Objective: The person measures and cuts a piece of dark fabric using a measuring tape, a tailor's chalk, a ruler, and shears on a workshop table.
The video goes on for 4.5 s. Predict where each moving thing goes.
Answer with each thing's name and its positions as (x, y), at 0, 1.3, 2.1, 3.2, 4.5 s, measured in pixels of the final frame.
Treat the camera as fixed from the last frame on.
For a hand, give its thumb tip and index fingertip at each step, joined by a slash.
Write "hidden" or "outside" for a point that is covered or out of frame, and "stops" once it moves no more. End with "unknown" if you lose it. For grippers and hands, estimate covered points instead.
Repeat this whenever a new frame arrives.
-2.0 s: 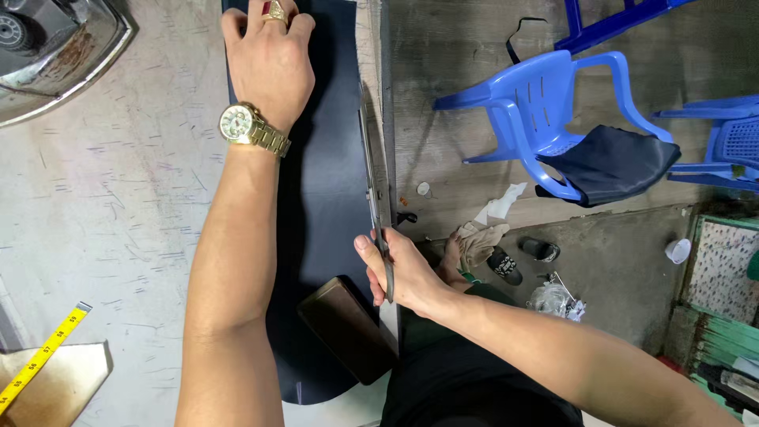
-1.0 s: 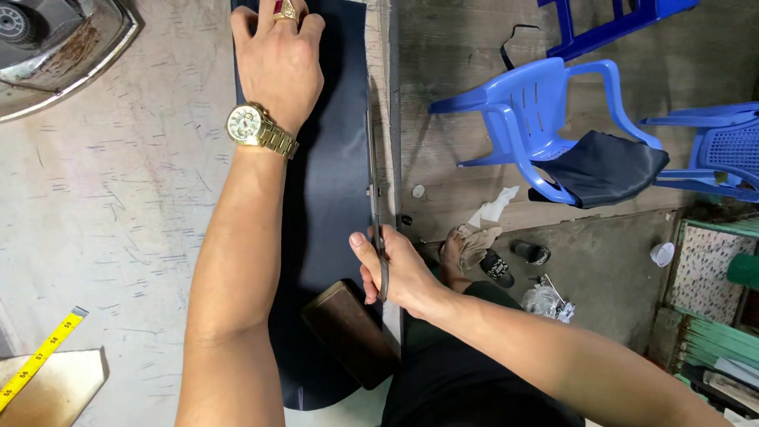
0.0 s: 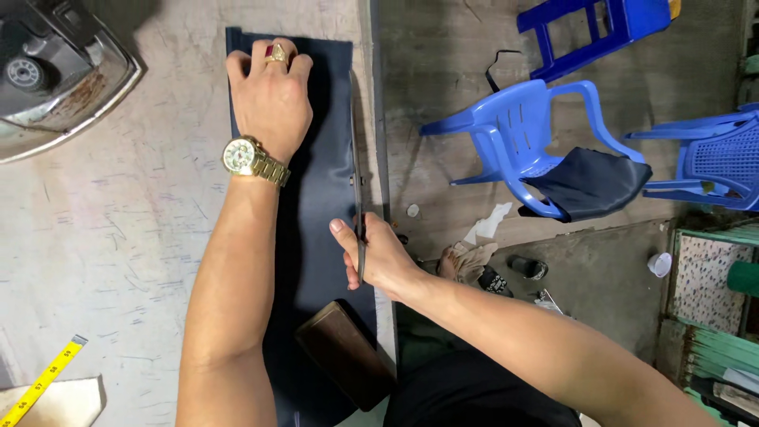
large metal tailor's shears: (357, 183) (459, 134) (375, 3) outside (250, 112)
brown rectangular fabric weight: (345, 355) (345, 355) (345, 355) (345, 355) (334, 368)
left hand: (285, 82)/(303, 71) (296, 70)/(299, 68) (338, 165)/(330, 149) (381, 87)/(370, 75) (364, 356)/(328, 387)
right hand: (332, 219)/(347, 238) (455, 174)/(459, 178) (445, 12)/(422, 12) outside (325, 98)/(317, 73)

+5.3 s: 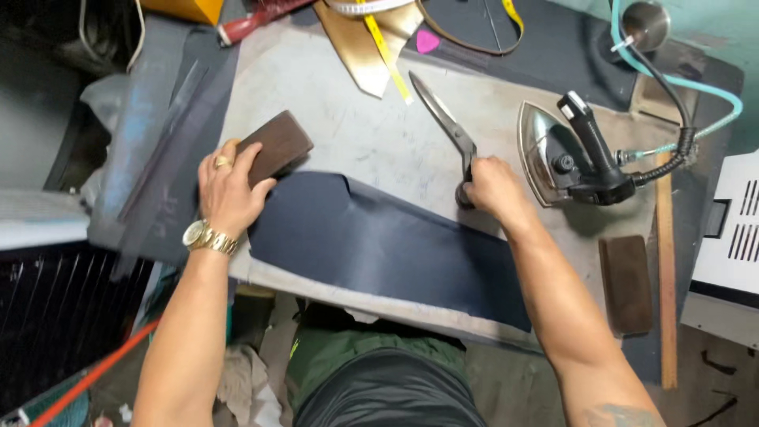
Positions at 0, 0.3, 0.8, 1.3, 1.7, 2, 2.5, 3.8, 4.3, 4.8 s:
large metal tailor's shears: (457, 134) (456, 154) stops
brown rectangular fabric weight: (268, 149) (289, 121) (273, 129) stops
pink tailor's chalk: (427, 42) (427, 42) (427, 42) (428, 44) (376, 36) (290, 264) (244, 297) (212, 266) (236, 247) (236, 264)
short clear ruler: hidden hidden (453, 59) (450, 48) (431, 28) (302, 230) (245, 263) stops
left hand: (273, 181)/(260, 144) (282, 147)/(277, 116) (343, 86)/(348, 81) (417, 53)/(418, 29) (379, 41)/(378, 37) (298, 268)/(302, 260) (254, 299)/(255, 293) (216, 269)/(208, 255) (239, 251)/(240, 238) (237, 270)/(239, 258)
right hand: (471, 188)/(477, 175) (432, 55)/(433, 53) (455, 62)/(471, 63) (453, 63)/(463, 45) (427, 40)/(428, 40) (298, 233)/(304, 231) (256, 271)/(257, 258) (237, 280)/(250, 264) stops

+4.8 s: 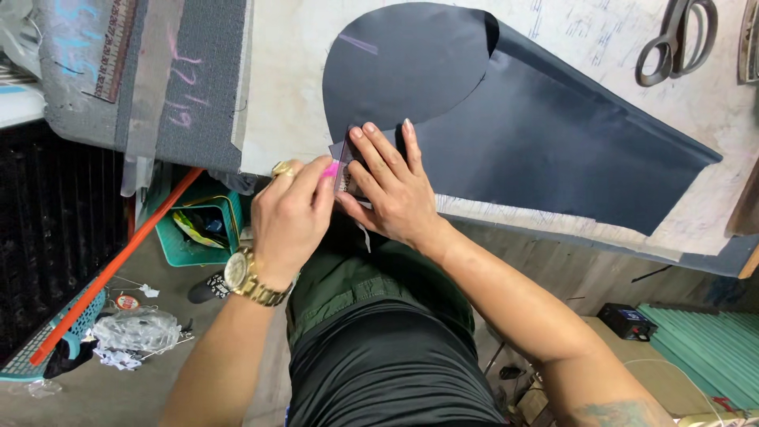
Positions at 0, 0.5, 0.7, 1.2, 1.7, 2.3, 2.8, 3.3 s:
pink tailor's chalk: (331, 168) (326, 149) (315, 158) (331, 142) (290, 188) outside outside outside
short clear ruler: (345, 164) (344, 164) (344, 164) (344, 166) (348, 174) outside outside outside
left hand: (330, 177)/(330, 158) (328, 149)/(328, 129) (316, 157)/(314, 141) (330, 146)/(334, 127) (287, 194)/(279, 166) outside outside outside
right hand: (334, 191)/(348, 165) (333, 190)/(349, 166) (334, 190)/(348, 165) (334, 191)/(349, 165) (333, 204)/(347, 170) outside outside outside

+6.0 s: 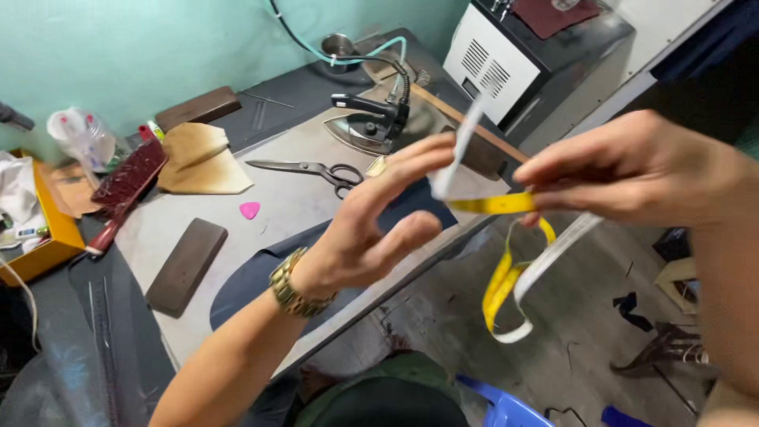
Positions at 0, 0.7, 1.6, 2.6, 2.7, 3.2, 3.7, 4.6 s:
yellow and white measuring tape: (516, 225) (437, 305) (263, 325) (246, 316) (246, 315) (246, 315) (280, 295) (349, 250)
left hand: (439, 237)/(456, 186) (443, 312)/(452, 308) (240, 338)/(245, 338) (229, 339)/(214, 327) (228, 339)/(214, 327) (226, 338)/(213, 326) (224, 338)/(219, 328) unknown
right hand: (553, 200)/(521, 175) (452, 306)/(432, 287) (262, 317)/(281, 319) (243, 306)/(256, 309) (243, 306)/(255, 309) (243, 305)/(254, 309) (317, 263)/(323, 267) (442, 194)/(450, 195)

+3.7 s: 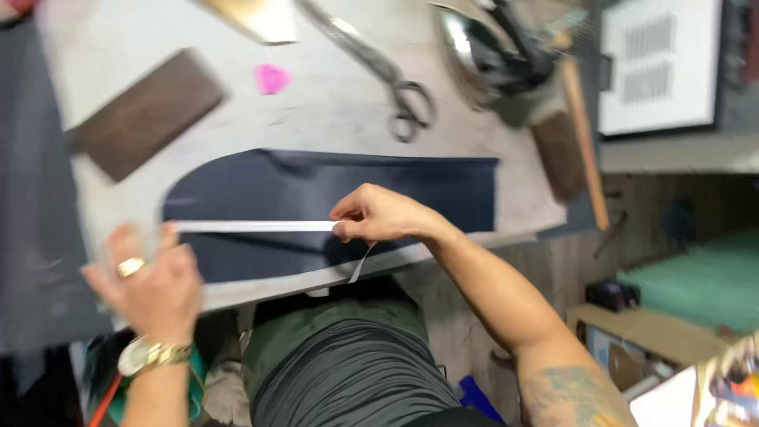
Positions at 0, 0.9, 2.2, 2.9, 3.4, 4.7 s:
pink tailor's chalk: (272, 79) (272, 79) (374, 131) (499, 192) (500, 191) (506, 188)
yellow and white measuring tape: (267, 225) (380, 206) (377, 208) (429, 196) (431, 195) (424, 196)
right hand: (338, 229)/(341, 234) (504, 195)/(509, 201) (503, 199)/(507, 200) (507, 194)/(515, 199) stops

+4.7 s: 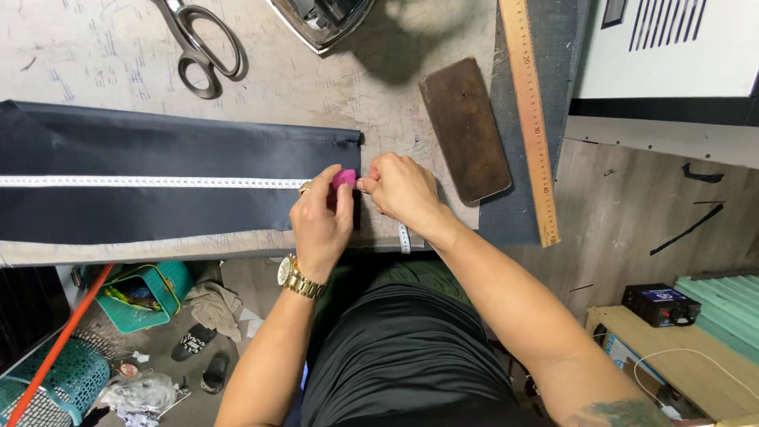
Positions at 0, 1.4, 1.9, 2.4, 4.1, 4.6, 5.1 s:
large metal tailor's shears: (180, 21) (180, 21) (180, 21) (180, 21) (180, 21) outside (169, 149)
pink tailor's chalk: (344, 179) outside outside outside outside hidden hidden

